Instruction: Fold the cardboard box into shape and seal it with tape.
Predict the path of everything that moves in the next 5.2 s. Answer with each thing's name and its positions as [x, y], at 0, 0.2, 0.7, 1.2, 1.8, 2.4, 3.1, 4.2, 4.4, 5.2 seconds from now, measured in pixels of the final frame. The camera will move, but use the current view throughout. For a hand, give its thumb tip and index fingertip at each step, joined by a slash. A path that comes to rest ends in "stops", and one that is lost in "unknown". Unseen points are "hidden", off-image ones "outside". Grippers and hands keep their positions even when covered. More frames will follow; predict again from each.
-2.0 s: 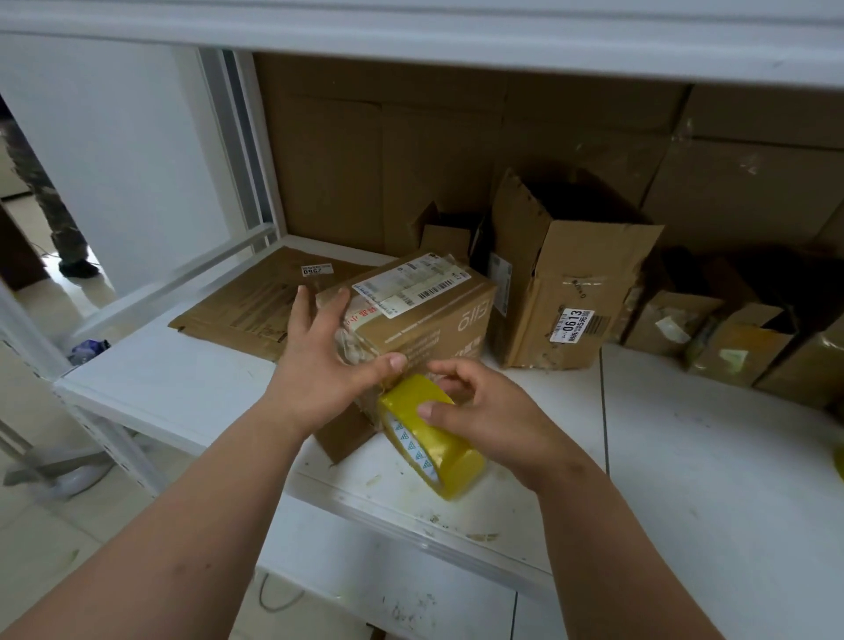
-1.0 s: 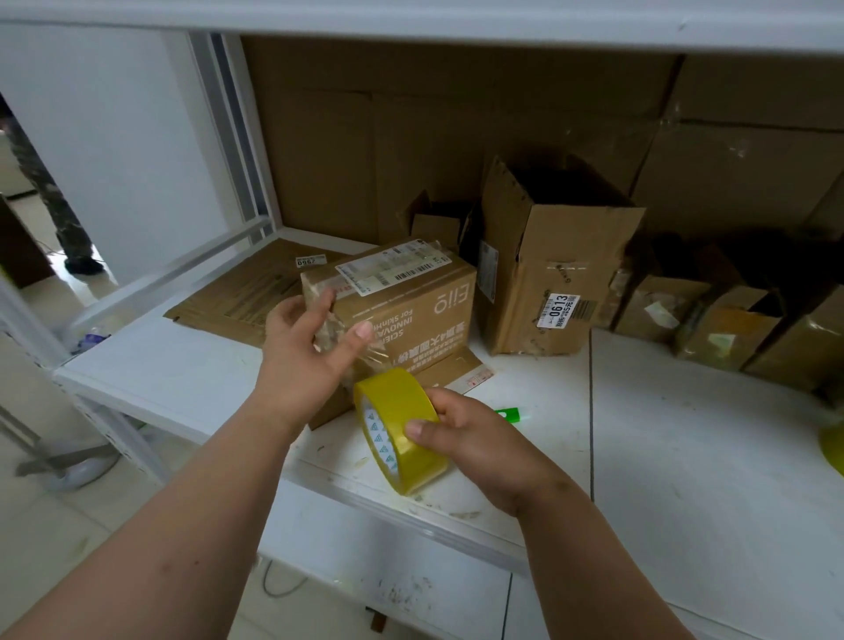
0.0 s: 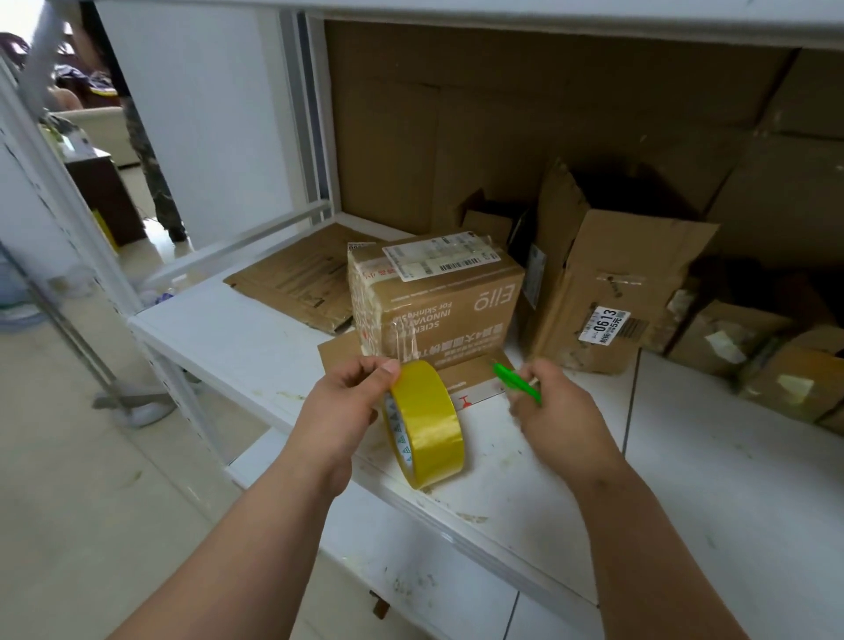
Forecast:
green utility knife: [517, 381] [469, 355] [405, 347] [405, 345] [463, 336] [464, 366] [465, 410] stops
left hand: [395, 360]/[402, 366] [393, 361]/[402, 367] [391, 355]/[397, 362] [390, 354]/[398, 362] [387, 354]/[391, 364] [388, 354]/[397, 362] [365, 330]/[383, 356] [393, 344]/[390, 283] [381, 337]/[391, 280] [398, 326]/[387, 275]
right hand: [511, 389]/[514, 387] [465, 355]/[448, 355] [418, 341]/[412, 347] [418, 336]/[424, 355] [478, 333]/[478, 346] [423, 328]/[420, 358] [396, 349]/[392, 353] [432, 348]/[428, 346] stops

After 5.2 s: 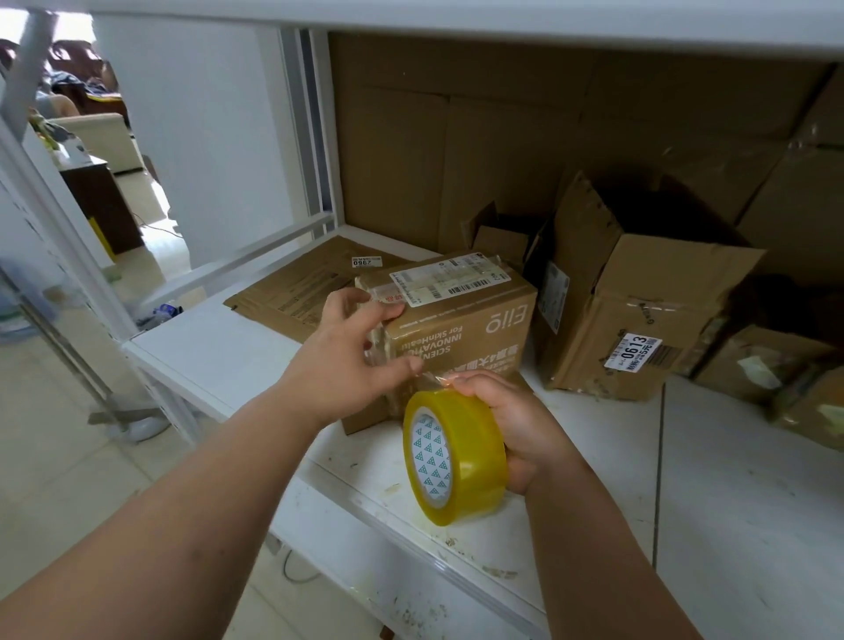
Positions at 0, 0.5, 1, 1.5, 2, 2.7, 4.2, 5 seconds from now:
small brown printed cardboard box: [448, 322] [431, 331] [428, 363] [435, 359] [441, 353] [449, 349] [475, 357] [475, 357]
yellow packing tape roll: [454, 455] [499, 451] [586, 413] [547, 430] [545, 454] [559, 465] [600, 493] [569, 463]
left hand: [415, 359]/[401, 302] [367, 321]/[373, 278] [352, 342]/[372, 303] [397, 310]/[387, 272] [457, 382]/[434, 293] [418, 370]/[434, 314] [596, 402]/[580, 389] [495, 358]/[488, 389]
right hand: [448, 382]/[441, 379] [502, 392]/[496, 377] [615, 361]/[609, 344] [551, 373]/[549, 357] [562, 399]/[558, 385] [584, 408]/[568, 386] [612, 433]/[589, 399] [643, 481]/[580, 447]

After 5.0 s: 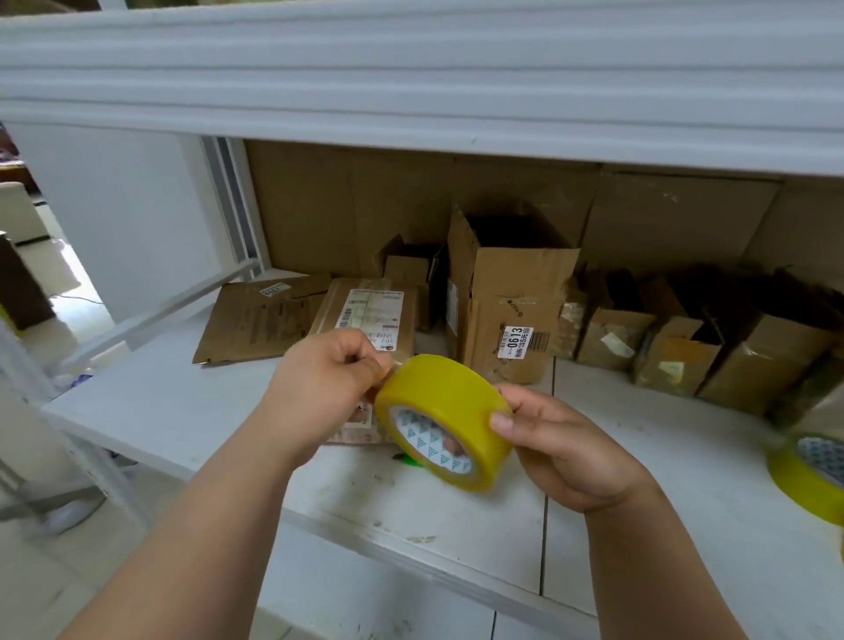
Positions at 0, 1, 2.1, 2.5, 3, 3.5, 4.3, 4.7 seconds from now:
small brown printed cardboard box: [369, 337] [369, 337] [369, 337] [369, 337] [369, 337] [353, 355] stops
yellow packing tape roll: [443, 422] [475, 374] [464, 395] [462, 396] [467, 399] [459, 412] [440, 408] [445, 409]
left hand: [381, 353]/[376, 376] [244, 330]/[248, 341] [298, 385]/[300, 402] [291, 387]/[303, 386] [306, 384]/[314, 366] [324, 379]/[331, 338] [341, 376]/[325, 355] [326, 375]/[320, 343]
right hand: [487, 420]/[455, 411] [481, 330]/[471, 329] [450, 349]/[449, 354] [449, 353]/[448, 358] [466, 355]/[454, 352] [408, 378]/[433, 353] [374, 383]/[423, 367] [390, 376]/[418, 354]

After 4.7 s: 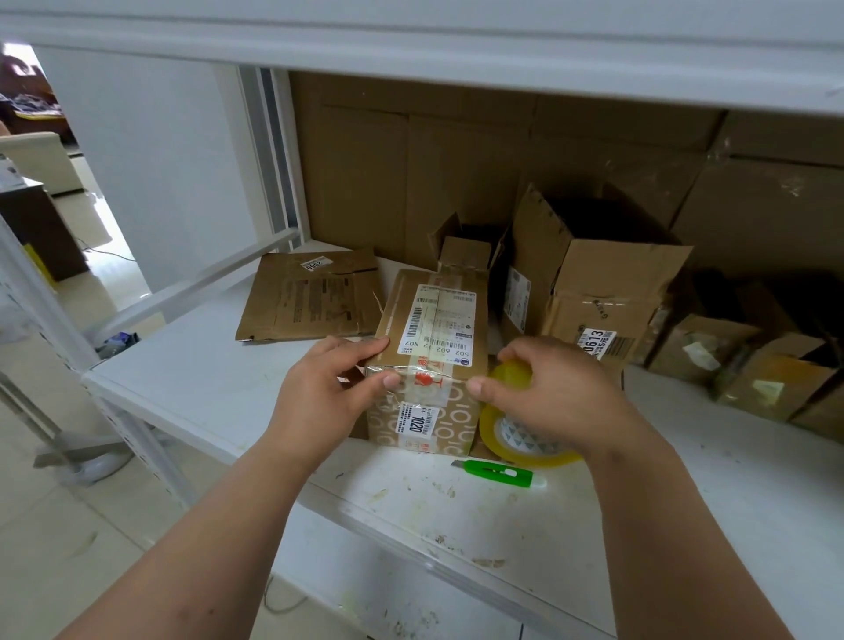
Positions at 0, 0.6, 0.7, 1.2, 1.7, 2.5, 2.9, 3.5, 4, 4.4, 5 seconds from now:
small brown printed cardboard box: [431, 359] [429, 326] [428, 323] [428, 328] [425, 331] [433, 321] stops
yellow packing tape roll: [527, 422] [466, 415] [459, 413] [440, 443] [433, 466] [416, 448] stops
green utility knife: [498, 472] [498, 472] [498, 472] hidden hidden [496, 468] [498, 387] [437, 369] [434, 366] [424, 363] [463, 357]
left hand: [396, 373]/[386, 335] [431, 346]/[382, 314] [420, 344]/[373, 304] [394, 338]/[383, 308] [383, 331]/[369, 303] [409, 392]/[396, 377] [409, 394]/[404, 383] [412, 387]/[415, 387] [412, 385]/[417, 386] [409, 385]/[412, 386] [406, 380]/[416, 386]
right hand: [468, 380]/[494, 355] [457, 371]/[464, 367] [452, 390]/[451, 369] [445, 418]/[431, 409] [450, 477]/[430, 443] [503, 478]/[508, 466] [484, 387]/[496, 382] [430, 369]/[423, 361] [423, 368]/[418, 360] [415, 359]/[415, 357] [460, 355]/[462, 358]

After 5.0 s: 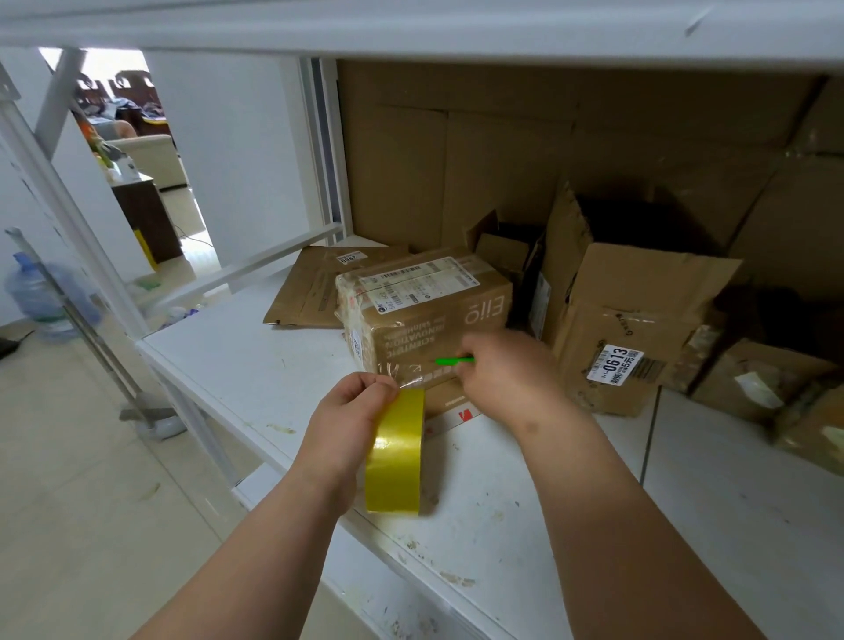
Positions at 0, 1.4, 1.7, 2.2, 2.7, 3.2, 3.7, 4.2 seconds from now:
yellow packing tape roll: [394, 450] [399, 455] [395, 451] [400, 450] [401, 441] [401, 433] [397, 435] [392, 445]
green utility knife: [455, 360] [479, 433] stops
left hand: [394, 377]/[403, 385] [390, 310]/[381, 276] [398, 341]/[396, 304] [386, 375]/[393, 308] [374, 349]/[389, 302] [372, 350]/[390, 308] [386, 363]/[385, 347] [402, 373]/[402, 377]
right hand: [460, 359]/[463, 361] [403, 374]/[405, 388] [414, 376]/[415, 388] [426, 378]/[424, 388] [395, 366]/[397, 373] [405, 360]/[407, 368] [407, 364]/[403, 368] [406, 371]/[396, 378]

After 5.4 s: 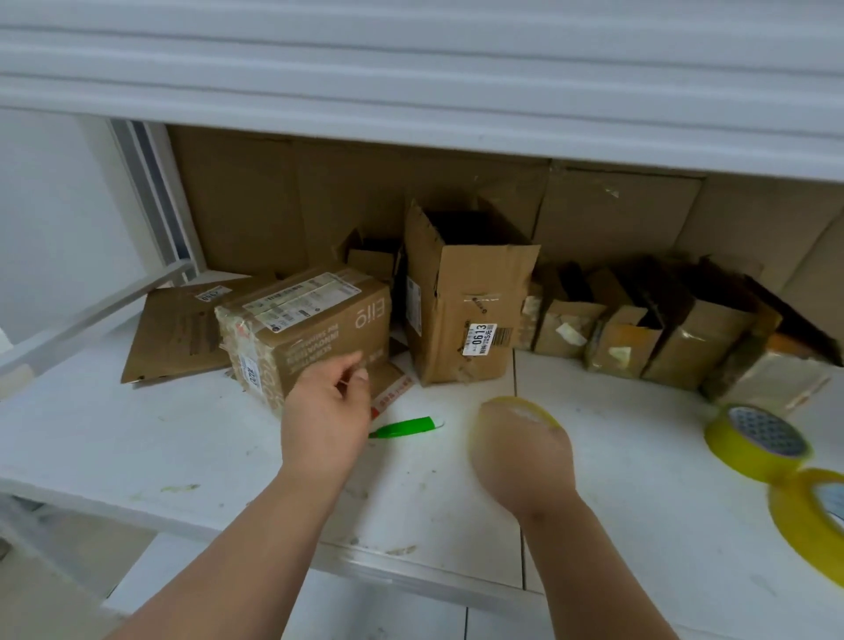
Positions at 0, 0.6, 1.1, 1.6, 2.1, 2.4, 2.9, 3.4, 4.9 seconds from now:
small brown printed cardboard box: [306, 337] [313, 347] [265, 334] [253, 357] [270, 339] [284, 439] outside outside outside
left hand: [358, 368]/[357, 346] [282, 345]/[275, 308] [167, 327]/[148, 296] [99, 318]/[149, 319] [116, 334]/[148, 304] [38, 398]/[159, 418] [376, 552]/[415, 436] outside outside
right hand: [480, 440]/[480, 413] [370, 342]/[387, 303] [327, 311]/[342, 283] [330, 301]/[327, 253] [390, 384]/[378, 321] [443, 463]/[413, 398] outside/[708, 570] outside outside

